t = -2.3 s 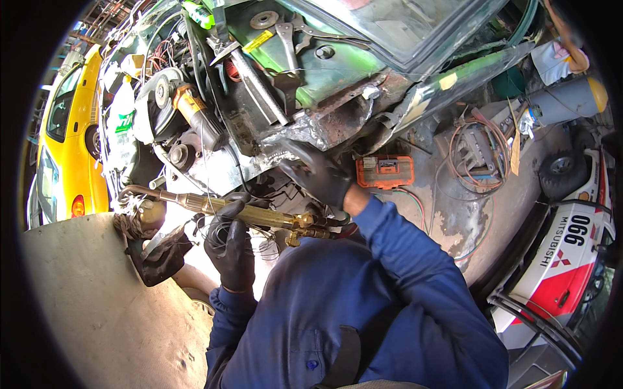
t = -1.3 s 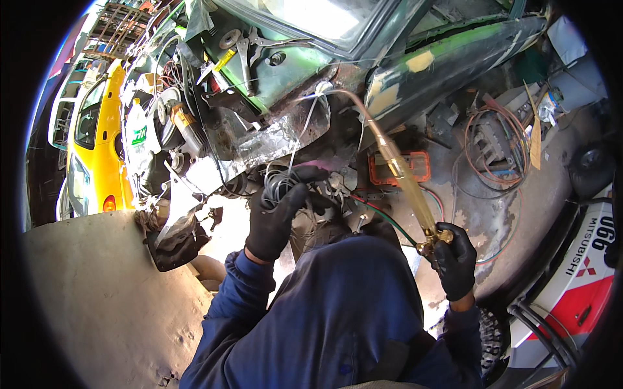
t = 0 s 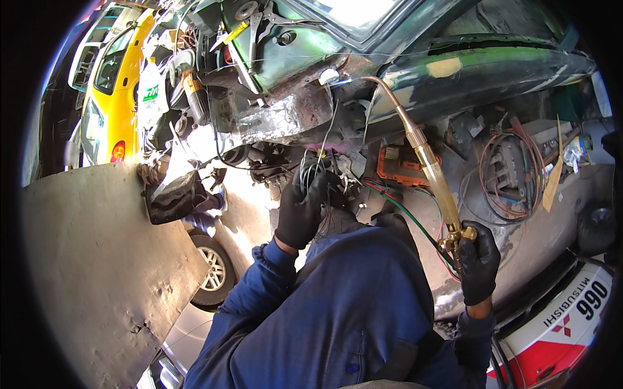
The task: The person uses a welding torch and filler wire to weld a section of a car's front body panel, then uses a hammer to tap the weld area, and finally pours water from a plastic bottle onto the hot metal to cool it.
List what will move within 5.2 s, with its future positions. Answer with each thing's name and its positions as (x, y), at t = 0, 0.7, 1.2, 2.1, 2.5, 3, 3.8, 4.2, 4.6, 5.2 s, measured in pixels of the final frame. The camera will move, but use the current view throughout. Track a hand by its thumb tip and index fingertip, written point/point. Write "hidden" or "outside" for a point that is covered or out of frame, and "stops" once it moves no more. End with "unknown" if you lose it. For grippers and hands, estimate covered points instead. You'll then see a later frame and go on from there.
brass welding torch: (429, 167) (429, 158) (427, 153) (425, 153) (425, 152) (425, 151) (422, 144) stops
coil of filler wire: (313, 175) (317, 154) (311, 160) (314, 156) stops
left hand: (321, 181)/(327, 173) (325, 153)/(332, 144) (319, 158)/(324, 149) (323, 156)/(329, 149) (328, 156)/(332, 148) (326, 153)/(332, 145) stops
right hand: (464, 239)/(464, 225) (468, 223)/(467, 211) (470, 217)/(469, 205) stops

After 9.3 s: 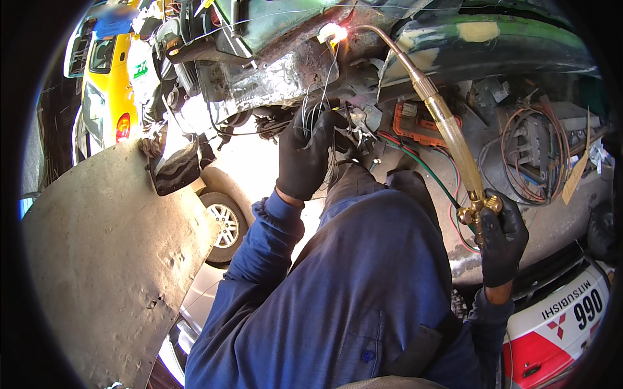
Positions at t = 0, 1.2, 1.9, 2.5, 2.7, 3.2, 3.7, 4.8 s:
brass welding torch: (441, 115) (438, 113) (437, 114) (436, 115) (436, 115) (409, 137) (391, 132) (396, 135)
coil of filler wire: (313, 118) (309, 120) (307, 122) (306, 123) (307, 123) (376, 205) (422, 235) (295, 163)
left hand: (326, 115)/(337, 107) (322, 118)/(332, 107) (319, 121)/(330, 109) (319, 121)/(329, 112) (318, 123)/(329, 113) (389, 208)/(396, 182) (419, 247)/(439, 215) (302, 160)/(329, 146)
right hand: (485, 211)/(487, 194) (482, 210)/(484, 193) (481, 209)/(483, 192) (480, 207)/(482, 191) (480, 209)/(482, 192) (463, 217)/(462, 203) (455, 212)/(451, 200) (453, 220)/(451, 206)

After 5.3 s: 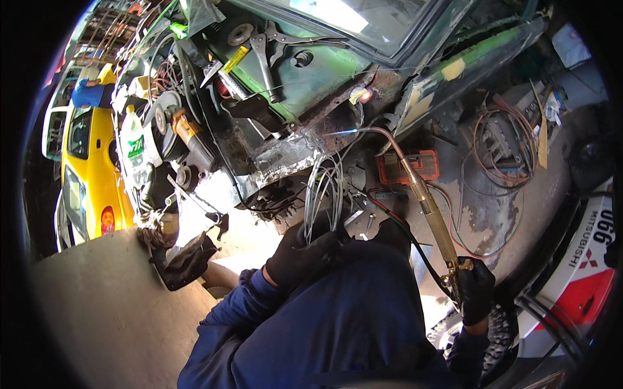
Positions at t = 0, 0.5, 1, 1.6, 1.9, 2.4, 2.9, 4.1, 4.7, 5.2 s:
brass welding torch: (425, 200) (425, 223) (422, 202) (402, 197) (388, 199) (394, 190) (399, 184) stops
coil of filler wire: (324, 196) (316, 151) (311, 148) (304, 138) (302, 135) (300, 136) (302, 135) stops
left hand: (334, 233)/(343, 225) (291, 173)/(314, 172) (285, 174)/(300, 184) (279, 170)/(287, 158) (284, 171)/(287, 146) (279, 173)/(281, 151) (275, 170)/(282, 153) (274, 173)/(282, 154) (275, 174)/(282, 154) (281, 163)/(291, 147)
right hand: (462, 268)/(457, 263) (434, 297)/(429, 289) (416, 292)/(414, 283) (389, 283)/(385, 276) (382, 281)/(380, 275) (389, 273)/(386, 266) (397, 269)/(391, 264) stops

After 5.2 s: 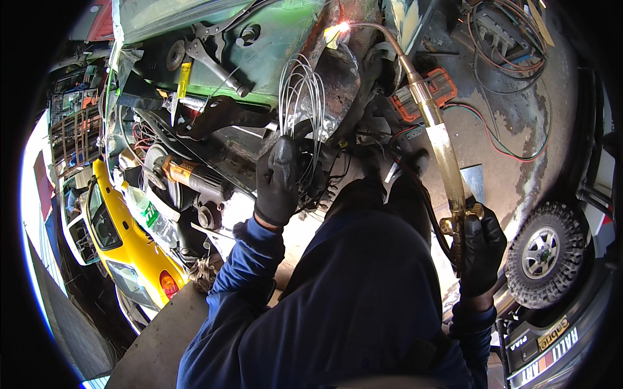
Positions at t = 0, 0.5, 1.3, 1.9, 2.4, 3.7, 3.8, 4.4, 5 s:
left hand: (291, 154)/(294, 131) (297, 154)/(298, 129) (299, 156)/(293, 130) (307, 154)/(298, 125) (307, 152)/(299, 122) (311, 156)/(298, 124) (309, 154)/(297, 124) (310, 151)/(296, 120) (304, 151)/(291, 125)

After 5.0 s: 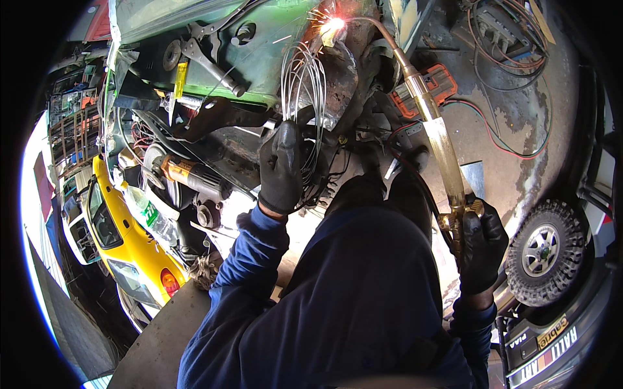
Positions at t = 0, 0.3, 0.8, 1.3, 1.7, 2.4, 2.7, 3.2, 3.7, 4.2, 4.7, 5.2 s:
brass welding torch: (427, 109) (426, 108) (426, 109) (426, 108) (426, 109) (424, 149) (440, 134) (474, 91) (468, 74) (459, 68) (458, 67) (464, 95)
coil of filler wire: (304, 98) (303, 98) (304, 98) (305, 97) (307, 98) (292, 135) (324, 133) (360, 148) (359, 153) (357, 148) (359, 149) (357, 158)
left hand: (302, 150)/(288, 124) (307, 148)/(298, 119) (303, 151)/(297, 123) (302, 147)/(294, 124) (305, 144)/(301, 128) (281, 174)/(308, 149) (324, 178)/(359, 156) (399, 177)/(389, 147) (403, 175)/(389, 149) (399, 170)/(385, 144) (398, 169)/(387, 144) (396, 177)/(385, 153)
right hand: (472, 213)/(463, 205) (471, 212)/(463, 205) (472, 212)/(465, 202) (473, 211)/(467, 199) (474, 211)/(467, 199) (485, 235)/(481, 225) (512, 215)/(507, 198) (538, 159)/(533, 143) (532, 133)/(526, 119) (529, 126)/(522, 114) (527, 126)/(520, 115) (535, 146)/(526, 132)

